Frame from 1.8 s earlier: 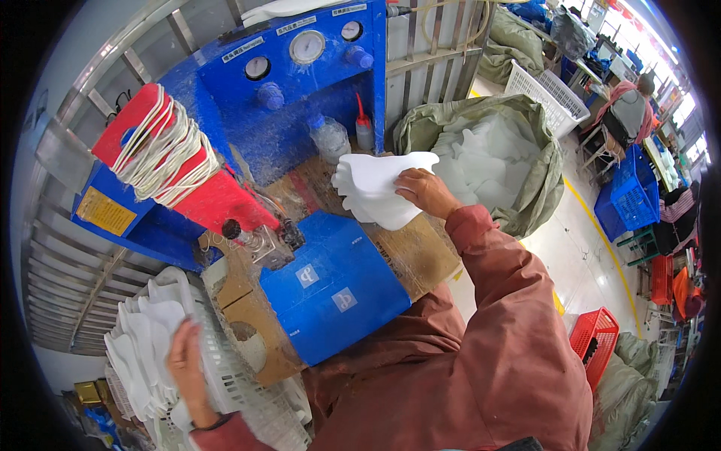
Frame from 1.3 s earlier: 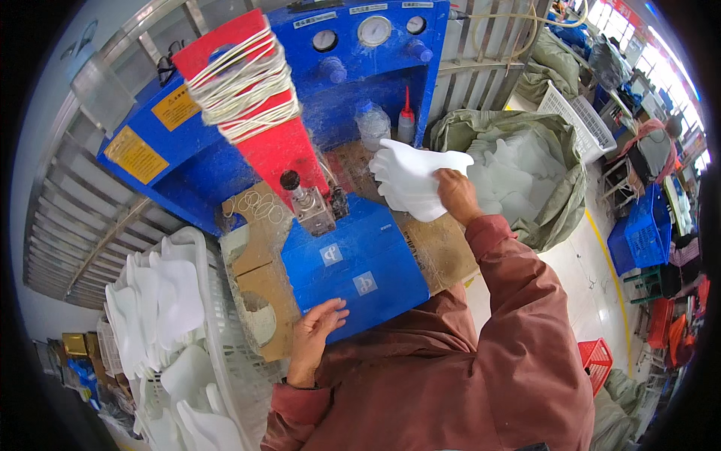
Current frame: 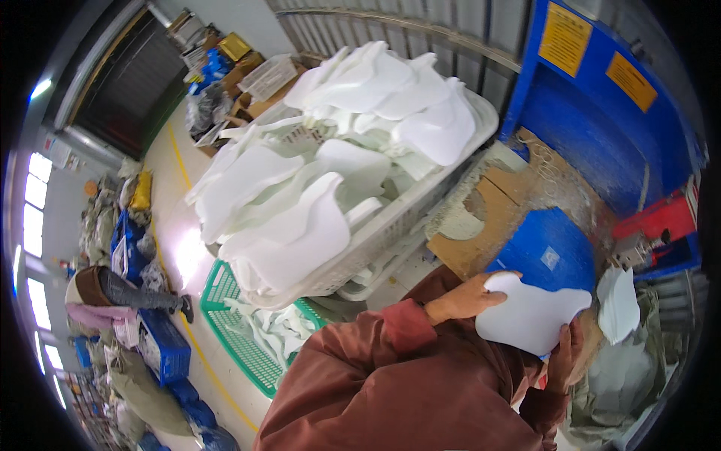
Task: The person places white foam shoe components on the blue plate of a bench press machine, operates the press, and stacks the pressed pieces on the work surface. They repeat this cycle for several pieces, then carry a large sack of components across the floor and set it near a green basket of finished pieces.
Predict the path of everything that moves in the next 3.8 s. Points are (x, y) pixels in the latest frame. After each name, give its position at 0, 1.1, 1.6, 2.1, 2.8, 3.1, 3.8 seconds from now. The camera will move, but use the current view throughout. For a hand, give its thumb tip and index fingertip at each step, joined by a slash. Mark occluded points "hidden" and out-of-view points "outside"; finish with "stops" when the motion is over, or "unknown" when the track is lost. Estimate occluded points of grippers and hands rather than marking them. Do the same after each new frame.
wide white foam panel: (530, 316) (511, 294) (510, 298) (520, 271) (528, 254) (529, 254) (562, 264)
left hand: (506, 299)/(520, 277) (486, 306)/(494, 292) (484, 305)/(489, 299) (492, 258)/(503, 236) (495, 234)/(503, 206) (500, 233)/(509, 207) (541, 245)/(552, 225)
right hand: (569, 330)/(572, 315) (549, 307)/(553, 293) (554, 311)/(551, 296) (560, 290)/(561, 273) (563, 279)/(568, 258) (565, 277)/(570, 259) (593, 292)/(597, 277)

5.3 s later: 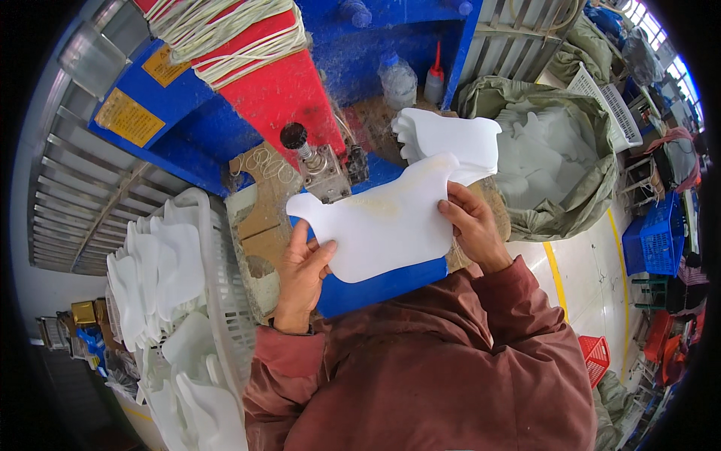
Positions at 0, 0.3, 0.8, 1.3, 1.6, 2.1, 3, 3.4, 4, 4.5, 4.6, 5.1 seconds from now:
wide white foam panel: (383, 229) (398, 231) (419, 232) (420, 240) (431, 229) (429, 219) (412, 236) (406, 243) (394, 255) (395, 254) (398, 256) (400, 262)
left hand: (334, 241)/(323, 212) (350, 243)/(341, 215) (373, 246)/(364, 216) (376, 266)/(362, 236) (335, 373)/(328, 360) (344, 430)/(361, 409) (305, 414)/(293, 416) (308, 432)/(312, 437) (332, 416)/(318, 418) (332, 410)/(329, 409) stops
right hand: (441, 203)/(432, 183) (457, 207)/(448, 187) (478, 215)/(468, 194) (468, 223)/(458, 210) (459, 216)/(455, 208) (460, 205)/(456, 193) (431, 252)/(421, 241) (424, 265)/(415, 254) (402, 289)/(393, 281) (407, 293)/(398, 285) (406, 298)/(397, 291) (404, 313)/(397, 305)

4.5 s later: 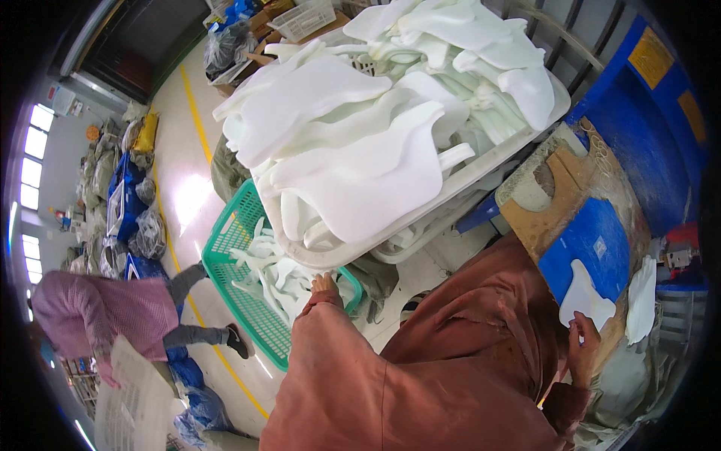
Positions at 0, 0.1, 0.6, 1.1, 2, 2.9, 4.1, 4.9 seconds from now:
narrow curved white foam strip: hidden hidden hidden hidden (376, 356) (579, 303) stops
left hand: (330, 282)/(328, 278) (331, 280)/(329, 274) (333, 285)/(326, 275) (282, 266)/(280, 260) (308, 335)/(323, 315) (570, 260)/(586, 241) (567, 265)/(573, 259) (564, 262)/(563, 257)
right hand: (574, 325)/(576, 315) (572, 327)/(574, 317) (564, 332)/(568, 323) (572, 318)/(575, 308) (529, 348)/(535, 322) (559, 337)/(596, 305) (581, 326)/(596, 302) (581, 319)/(589, 299)

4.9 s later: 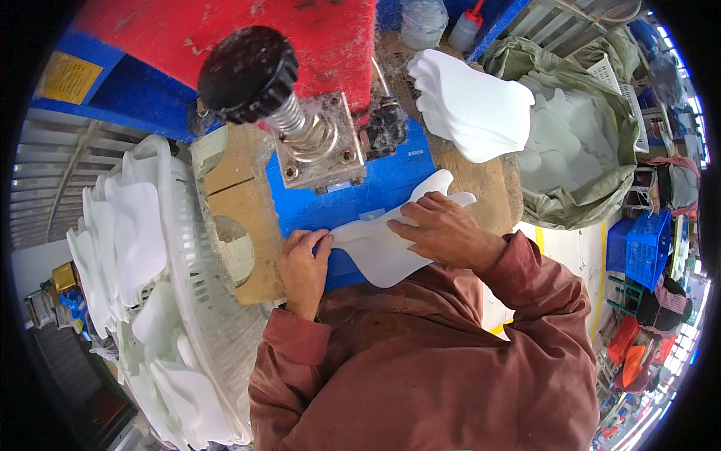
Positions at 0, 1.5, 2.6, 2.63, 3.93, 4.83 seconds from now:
wide white foam panel: (389, 250) (398, 251) (404, 242) (404, 241) (415, 235) (421, 231)
left hand: (328, 239)/(324, 234) (378, 240)/(377, 221) (379, 239)/(376, 221) (379, 239)/(376, 221) (407, 230)/(415, 202) (404, 227)/(413, 196)
right hand: (414, 244)/(394, 225) (413, 242)/(394, 227) (421, 203)/(417, 196) (421, 203)/(417, 196) (432, 192)/(431, 185) (449, 186)/(449, 178)

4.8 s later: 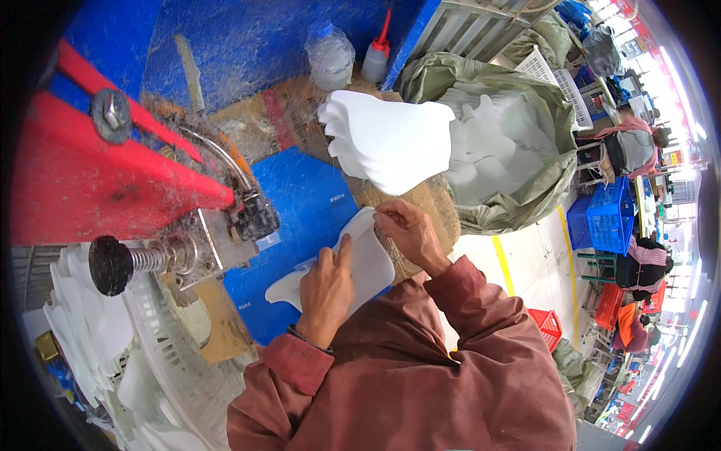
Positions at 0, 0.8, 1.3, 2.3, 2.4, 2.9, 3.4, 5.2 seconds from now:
wide white foam panel: (356, 271) (358, 270) (352, 272) (331, 304) (333, 303) (364, 317) (383, 310) hidden
narrow curved white foam strip: (328, 262) (328, 260) (326, 261) (320, 283) (321, 285) (357, 300) (379, 298) hidden
left hand: (341, 269)/(344, 238) (340, 268)/(343, 238) (340, 267)/(342, 237) (318, 297)/(303, 264) (311, 307)/(296, 281) (302, 331)/(303, 309) (334, 333)/(330, 310) outside
right hand: (377, 221)/(377, 213) (369, 215)/(372, 208) (365, 214)/(371, 209) (346, 281)/(332, 265) (351, 290)/(335, 274) (411, 286)/(398, 254) (423, 274)/(413, 248) (302, 346)/(291, 338)

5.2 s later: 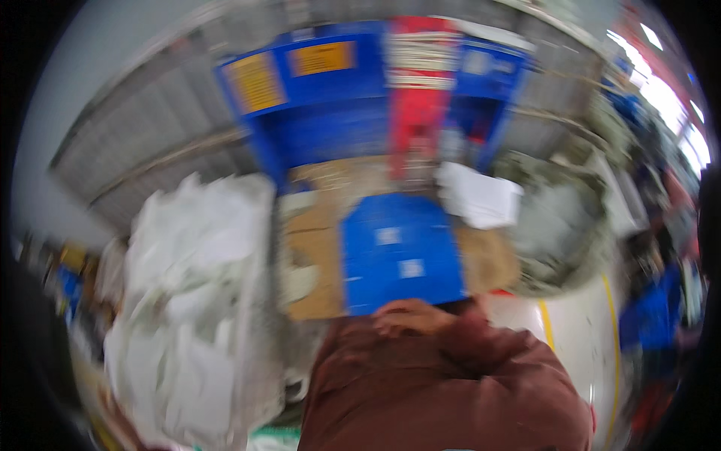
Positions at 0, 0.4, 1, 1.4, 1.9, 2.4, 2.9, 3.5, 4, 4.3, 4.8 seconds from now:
left hand: (108, 393)/(104, 386) (170, 365)/(157, 351) (406, 310)/(402, 310) (443, 284)/(440, 290) (504, 268)/(502, 276) (518, 296)/(516, 295) (579, 326)/(583, 325) (629, 361)/(626, 362) (614, 407)/(612, 405) outside unknown
right hand: (386, 319)/(377, 318) (391, 320)/(393, 327) (432, 290)/(425, 309) (438, 287)/(436, 303) (502, 274)/(490, 290) (542, 305)/(527, 312) (586, 336)/(577, 337) (592, 402)/(590, 398) (545, 436)/(547, 428) outside outside

